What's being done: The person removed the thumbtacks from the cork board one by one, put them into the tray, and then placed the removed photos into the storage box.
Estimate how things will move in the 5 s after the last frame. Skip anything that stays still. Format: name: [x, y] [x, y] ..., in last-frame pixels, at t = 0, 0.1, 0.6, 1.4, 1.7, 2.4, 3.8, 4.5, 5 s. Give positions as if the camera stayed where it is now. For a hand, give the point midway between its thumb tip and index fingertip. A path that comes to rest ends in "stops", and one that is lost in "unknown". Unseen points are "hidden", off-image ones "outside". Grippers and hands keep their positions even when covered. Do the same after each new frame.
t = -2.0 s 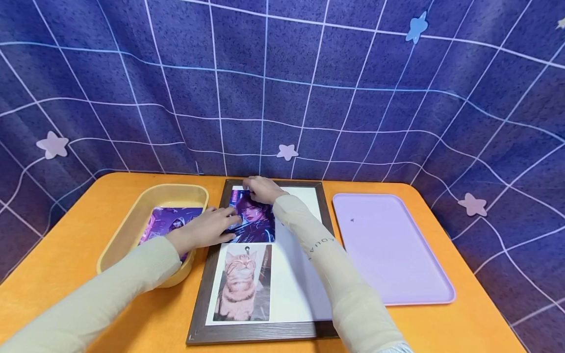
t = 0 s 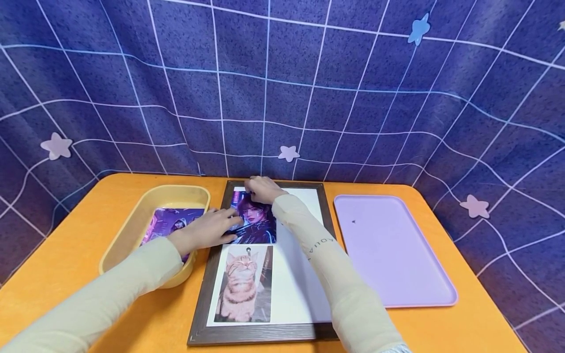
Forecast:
small dark thumbtack: hidden hidden hidden [263, 193] [274, 193] [306, 197] [352, 206] stops
right hand: [244, 193] [244, 193] [246, 191] [259, 194] [270, 197] [301, 198] [344, 207] [346, 208] [343, 202]

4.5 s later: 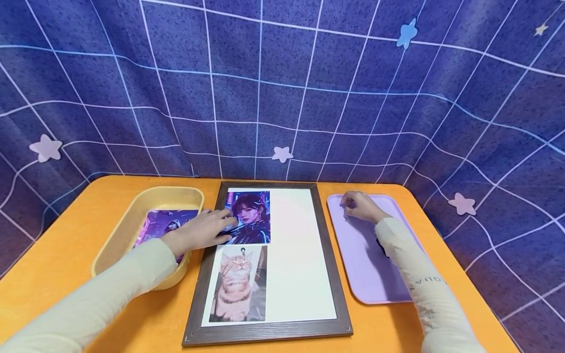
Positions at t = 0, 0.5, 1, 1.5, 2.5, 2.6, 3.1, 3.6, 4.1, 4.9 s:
right hand: [339, 208] [336, 201] [319, 196] [300, 196] [274, 193] [272, 193] [266, 191] [261, 193] stops

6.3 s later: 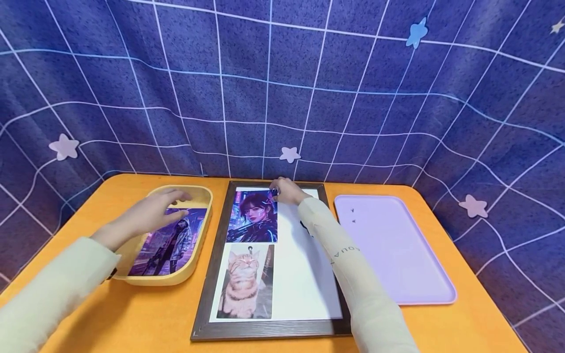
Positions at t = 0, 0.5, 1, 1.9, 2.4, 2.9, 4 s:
purple cyberpunk close-up portrait photo: [254, 216] [255, 216] [254, 216] [254, 213] [253, 211] [254, 206] [214, 204]
left hand: [184, 205] [151, 204] [129, 208] [126, 220] stops
right hand: [265, 194] [265, 194] [265, 193] [266, 190] [265, 187] [265, 180] [229, 173]

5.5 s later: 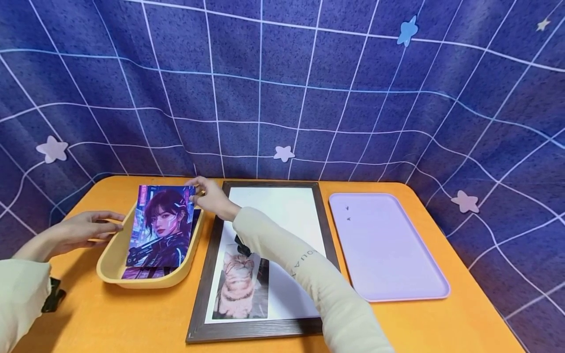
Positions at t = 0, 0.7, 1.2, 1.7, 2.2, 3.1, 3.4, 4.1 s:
purple cyberpunk close-up portrait photo: [162, 225] [164, 236] [165, 238] [163, 244] stops
left hand: [120, 225] [121, 225] [120, 225] [120, 225] [119, 224] [135, 205] [152, 206] [190, 224]
right hand: [182, 193] [180, 201] [184, 203] [183, 204] [186, 200] [218, 195] [227, 201] [237, 223]

